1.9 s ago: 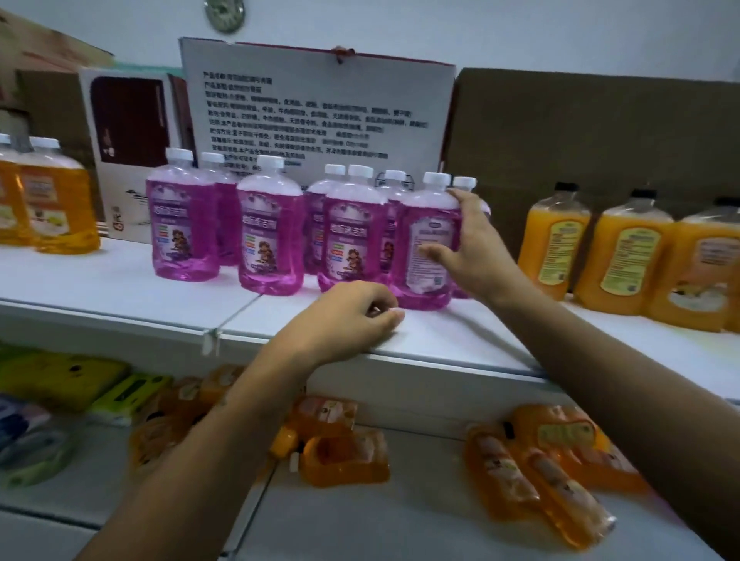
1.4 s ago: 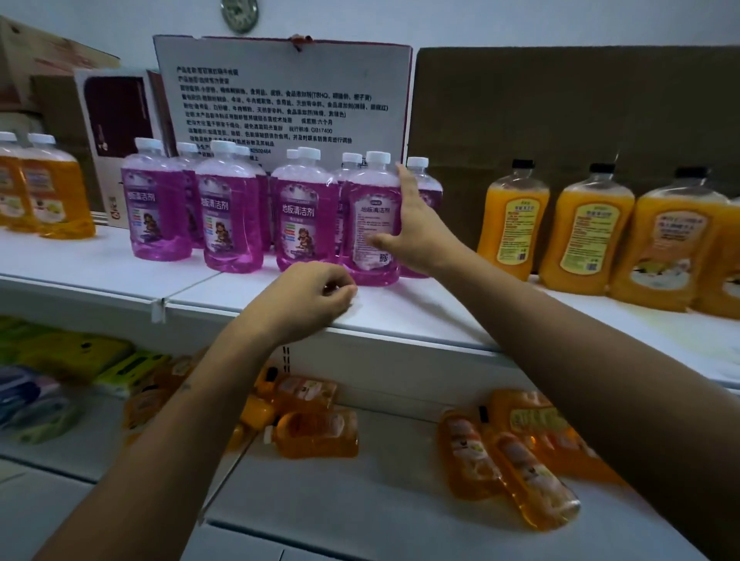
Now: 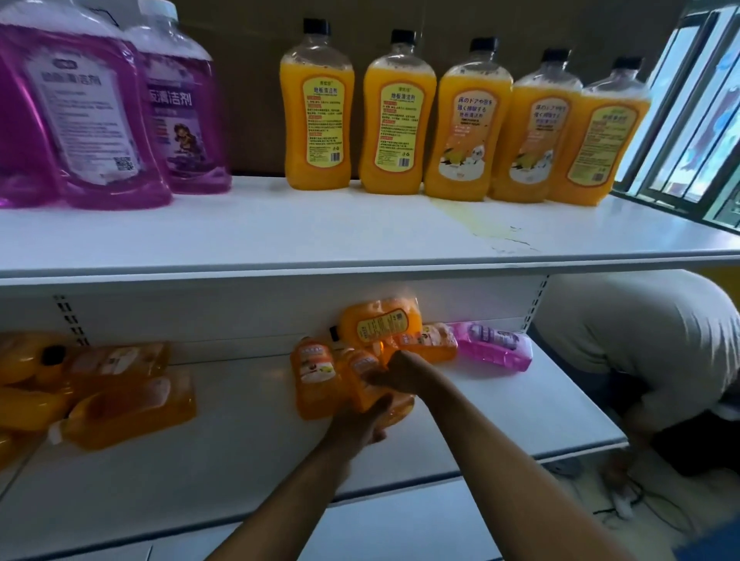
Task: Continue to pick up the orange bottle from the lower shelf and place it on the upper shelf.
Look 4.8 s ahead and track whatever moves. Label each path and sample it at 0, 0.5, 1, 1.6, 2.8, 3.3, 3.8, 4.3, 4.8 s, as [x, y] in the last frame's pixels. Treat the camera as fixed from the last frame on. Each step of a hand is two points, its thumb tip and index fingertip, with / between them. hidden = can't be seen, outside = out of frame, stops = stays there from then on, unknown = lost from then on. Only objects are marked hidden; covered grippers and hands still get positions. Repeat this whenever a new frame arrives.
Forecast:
clear orange bottle with white cap: [376, 384] [358, 376] [290, 386] outside hidden outside outside outside outside
right hand: [370, 374]/[382, 369] [375, 377]/[376, 354] [286, 388]/[296, 315] outside unknown

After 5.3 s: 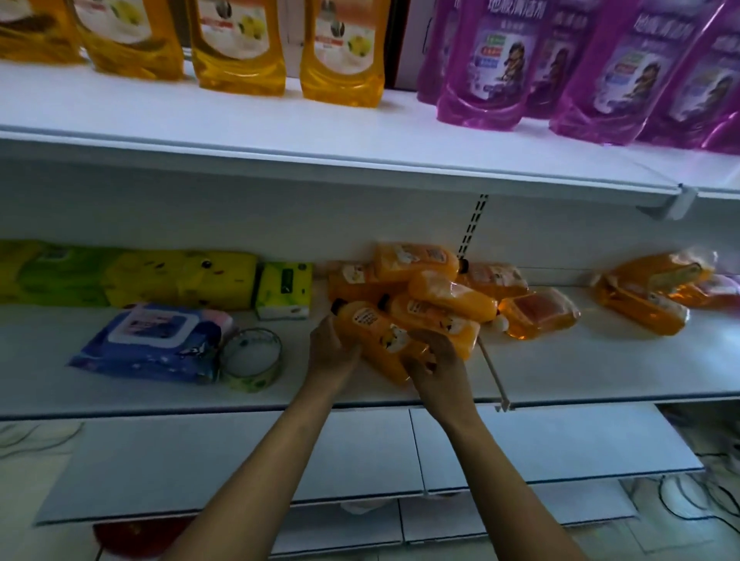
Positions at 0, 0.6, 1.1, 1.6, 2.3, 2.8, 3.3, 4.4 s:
opaque orange bottle with black cap: [377, 339] [378, 344] [569, 375] outside outside outside outside outside
left hand: [365, 330]/[353, 324] [371, 315]/[344, 291] [580, 353]/[558, 273] outside outside outside outside outside
right hand: [404, 357]/[406, 331] [387, 375]/[403, 340] [591, 435]/[697, 331] outside outside outside outside outside

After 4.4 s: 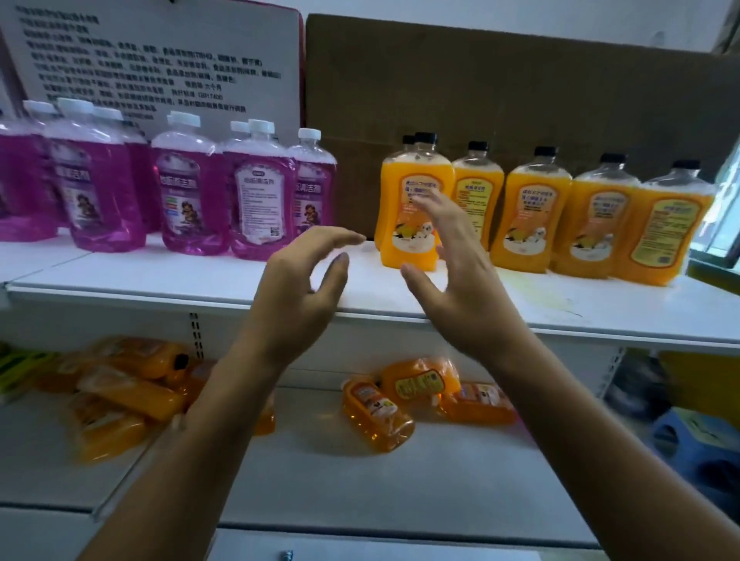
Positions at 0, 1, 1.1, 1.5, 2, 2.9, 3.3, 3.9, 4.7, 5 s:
clear orange bottle with white cap: [261, 414] [261, 414] [261, 414] [235, 424] [255, 425] [449, 433] [261, 297] outside outside outside
left hand: [346, 253]/[359, 236] [167, 435]/[170, 399] [191, 435]/[198, 391] [207, 440]/[220, 390] [196, 398]/[226, 353] [424, 506]/[409, 363] [240, 381]/[201, 245] outside outside outside
right hand: [399, 265]/[412, 194] [230, 449]/[244, 394] [246, 443]/[234, 387] [240, 432]/[235, 385] [252, 447]/[270, 421] [426, 472]/[488, 355] [251, 344]/[287, 209] outside outside outside

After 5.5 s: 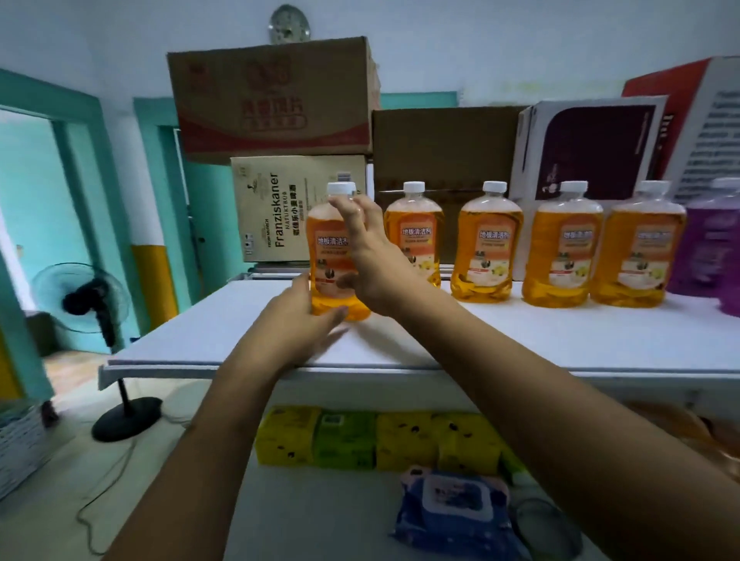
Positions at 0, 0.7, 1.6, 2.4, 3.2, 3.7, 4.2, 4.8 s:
opaque orange bottle with black cap: [710, 513] [710, 513] [710, 513] [691, 503] [659, 533] outside outside outside
left hand: [348, 304]/[329, 273] [302, 275]/[317, 274] [700, 541]/[693, 501] [700, 482]/[645, 465] [645, 517]/[617, 492] outside outside outside
right hand: [347, 280]/[330, 197] [394, 295]/[399, 238] outside [720, 532]/[730, 469] outside/[699, 538] outside outside outside

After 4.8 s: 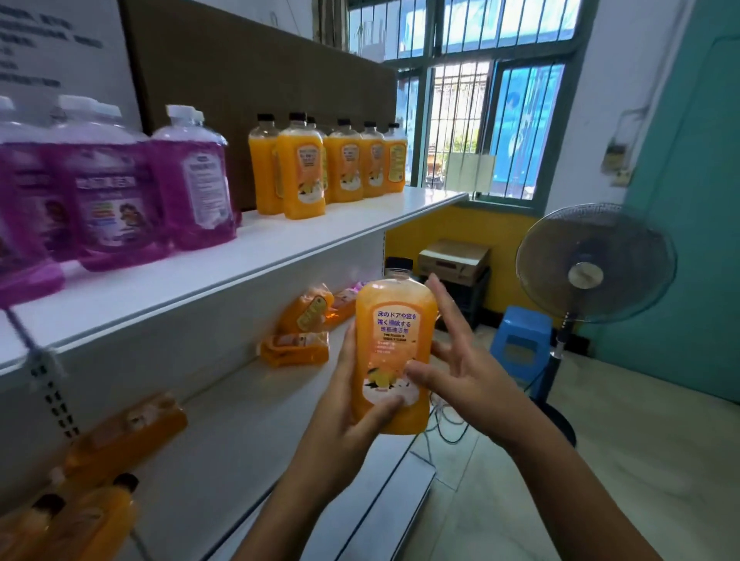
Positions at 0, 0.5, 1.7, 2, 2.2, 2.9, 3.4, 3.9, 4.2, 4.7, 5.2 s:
opaque orange bottle with black cap: [393, 349] [459, 235] [407, 170] [378, 170] [362, 170] [347, 167] stops
left hand: [408, 385]/[359, 312] [463, 262]/[434, 209] [409, 201]/[385, 151] [384, 174]/[362, 168] [371, 194]/[351, 180] [359, 204]/[337, 189] [361, 202]/[344, 198] [375, 191]/[366, 187] [426, 269]/[424, 266] [357, 336]/[350, 326] [333, 320]/[289, 355]
right hand: [403, 359]/[434, 273] [460, 250]/[485, 188] [406, 183]/[411, 123] [379, 179]/[369, 125] [366, 179]/[355, 126] [351, 178]/[345, 123] [352, 178]/[349, 127] [357, 175]/[355, 130] [431, 197]/[425, 183] [364, 325]/[356, 318] [312, 326]/[308, 327]

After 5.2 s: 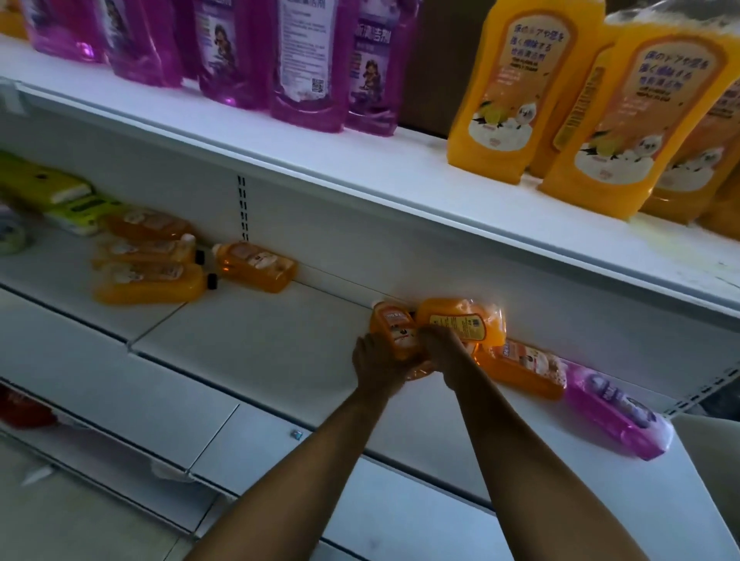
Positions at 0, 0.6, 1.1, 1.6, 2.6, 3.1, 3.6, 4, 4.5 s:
clear orange bottle with white cap: [399, 337] [455, 371] [719, 528] hidden outside outside outside outside outside
left hand: [433, 345]/[386, 334] [450, 411]/[444, 342] outside/[640, 406] outside/[705, 337] outside outside outside outside outside
right hand: [418, 330]/[415, 326] [453, 386]/[480, 318] [647, 515]/outside outside unknown

